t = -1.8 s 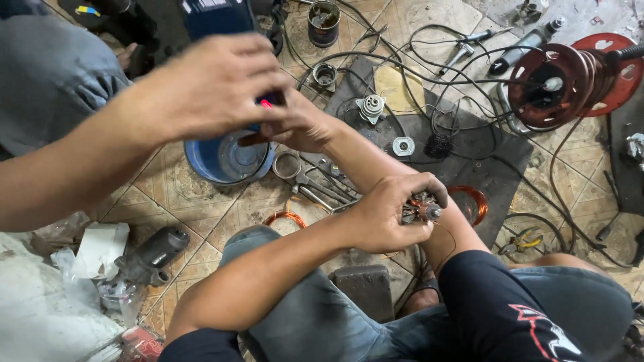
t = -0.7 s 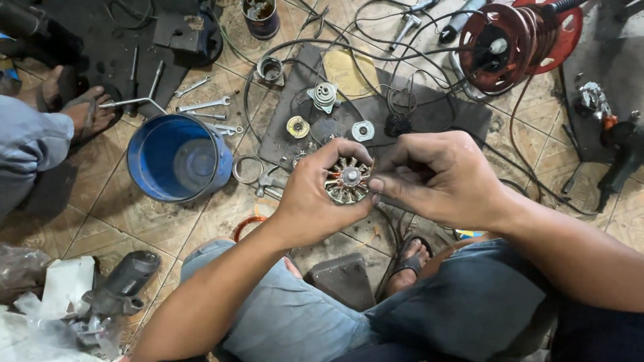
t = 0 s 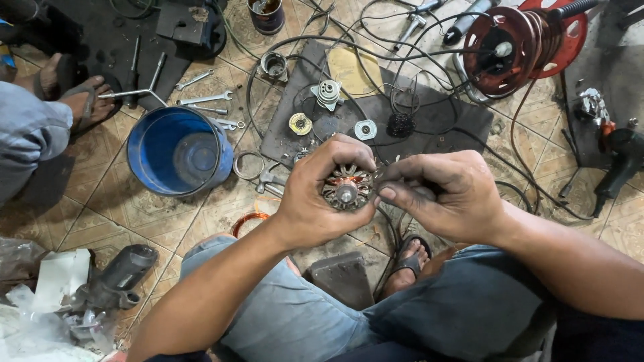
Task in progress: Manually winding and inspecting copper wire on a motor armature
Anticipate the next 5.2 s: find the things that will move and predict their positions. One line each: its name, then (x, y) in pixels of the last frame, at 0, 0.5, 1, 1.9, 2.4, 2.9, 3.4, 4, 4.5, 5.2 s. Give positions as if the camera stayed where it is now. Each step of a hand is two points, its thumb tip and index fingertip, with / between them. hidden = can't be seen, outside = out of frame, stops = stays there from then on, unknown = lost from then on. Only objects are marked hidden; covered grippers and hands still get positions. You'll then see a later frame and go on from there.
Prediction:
motor armature with copper wire: (347, 188) (345, 196) (347, 203) (336, 170) (345, 142) (366, 155) (359, 154) (344, 128) (344, 131) (346, 137)
left hand: (378, 196)/(373, 168) (378, 203)/(374, 176) (381, 206)/(377, 186) (367, 179)/(350, 152) (335, 163)/(345, 115) (377, 194)/(365, 120) (374, 184)/(353, 123) (358, 157)/(336, 111) (360, 160)/(337, 109) (367, 170)/(337, 112)
right hand: (382, 183)/(386, 181) (385, 189)/(383, 187) (390, 195)/(387, 193) (373, 176)/(373, 170) (368, 160)/(369, 152) (390, 150)/(389, 146) (381, 156)/(375, 159) (378, 165)/(371, 159) stops

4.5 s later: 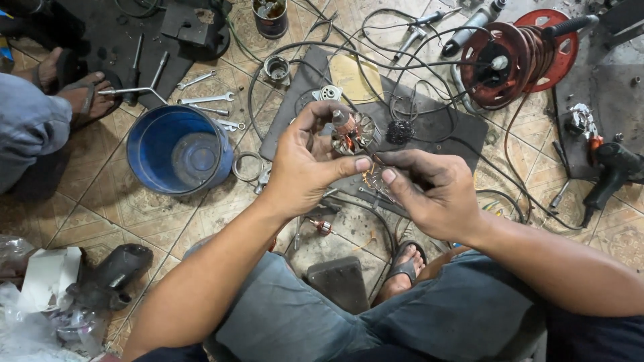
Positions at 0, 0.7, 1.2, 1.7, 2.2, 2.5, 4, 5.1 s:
motor armature with copper wire: (352, 133) (355, 139) (356, 143) (360, 148) (367, 161) (368, 164) (342, 157) (345, 122)
left hand: (368, 162)/(346, 112) (374, 171)/(347, 114) (374, 167)/(350, 115) (370, 165)/(362, 118) (361, 188)/(379, 136) (357, 189)/(387, 139) (371, 172)/(368, 143) (341, 124)/(332, 98)
right hand: (389, 169)/(380, 162) (387, 169)/(377, 163) (391, 175)/(384, 168) (393, 180)/(385, 173) (393, 168)/(391, 163) (390, 168)/(393, 161) (374, 155)/(370, 149) (362, 163)/(356, 146)

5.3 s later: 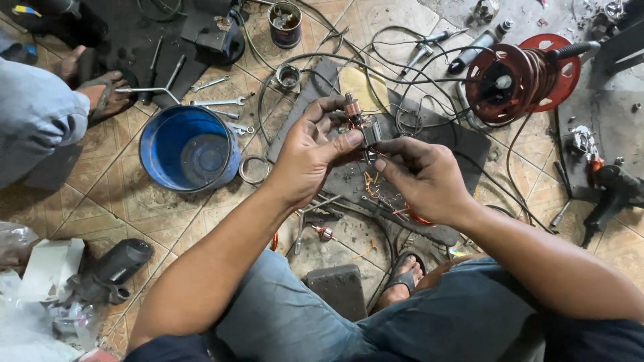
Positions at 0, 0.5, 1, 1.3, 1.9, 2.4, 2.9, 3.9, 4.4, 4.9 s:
motor armature with copper wire: (361, 129) (363, 136) (366, 145) (367, 147) (375, 151) (370, 161) (370, 167) (366, 177) (363, 175) (358, 174)
left hand: (359, 133)/(349, 102) (364, 128)/(353, 111) (372, 141)/(365, 126) (375, 143)/(368, 128) (382, 171)/(382, 125) (391, 179)/(381, 139) (385, 185)/(383, 145) (392, 187)/(386, 163) (390, 188)/(380, 164) (386, 189)/(373, 165)
right hand: (379, 163)/(375, 152) (395, 168)/(393, 166) (402, 159)/(402, 157) (397, 152)/(402, 156) (399, 152)/(404, 150) (383, 162)/(387, 160) (376, 167)/(383, 165) (393, 171)/(408, 177) (395, 167)/(408, 169) (393, 169)/(397, 163)

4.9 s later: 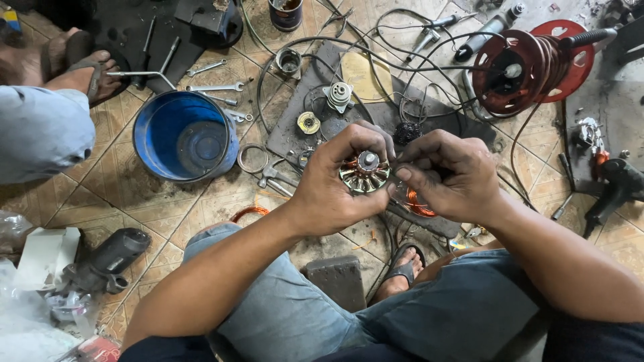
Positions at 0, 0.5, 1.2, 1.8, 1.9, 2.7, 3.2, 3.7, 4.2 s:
motor armature with copper wire: (364, 170) (359, 171) (364, 183) (362, 177) (362, 175) (332, 140) (338, 142) (304, 118) (274, 107)
left hand: (393, 186)/(381, 161) (390, 183)/(380, 159) (389, 188)/(388, 170) (390, 181)/(383, 164) (391, 181)/(383, 162) (364, 145)/(341, 122) (365, 147)/(348, 126) (342, 120)/(312, 104) (315, 101)/(278, 87)
right hand: (400, 165)/(404, 158) (393, 174)/(389, 165) (394, 177)/(392, 176) (392, 174)/(389, 170) (392, 172)/(387, 168) (368, 168)/(353, 162) (367, 171)/(355, 172) (368, 159)/(358, 151) (380, 156)/(372, 155)

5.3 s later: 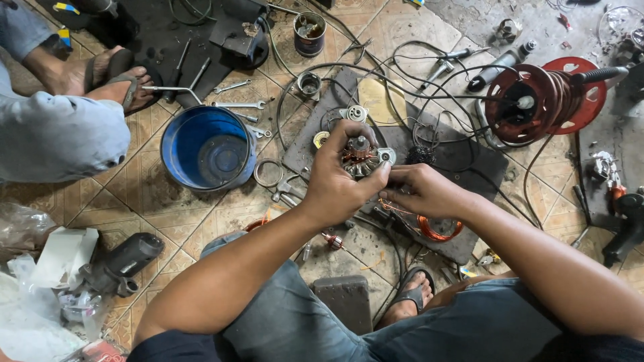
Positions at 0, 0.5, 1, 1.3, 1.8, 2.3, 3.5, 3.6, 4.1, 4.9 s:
motor armature with copper wire: (359, 158) (362, 160) (364, 160) (366, 162) (367, 162) (369, 164) (370, 167) stops
left hand: (384, 162)/(370, 142) (385, 164)/(373, 143) (387, 167)/(377, 147) (388, 169)/(378, 147) (389, 172)/(380, 152) (391, 173)/(382, 152) stops
right hand: (379, 194)/(383, 196) (379, 196)/(384, 197) (380, 197)/(387, 197) (380, 198)/(389, 199) (381, 199)/(393, 199) (383, 199)/(393, 200) (387, 202)/(396, 202) stops

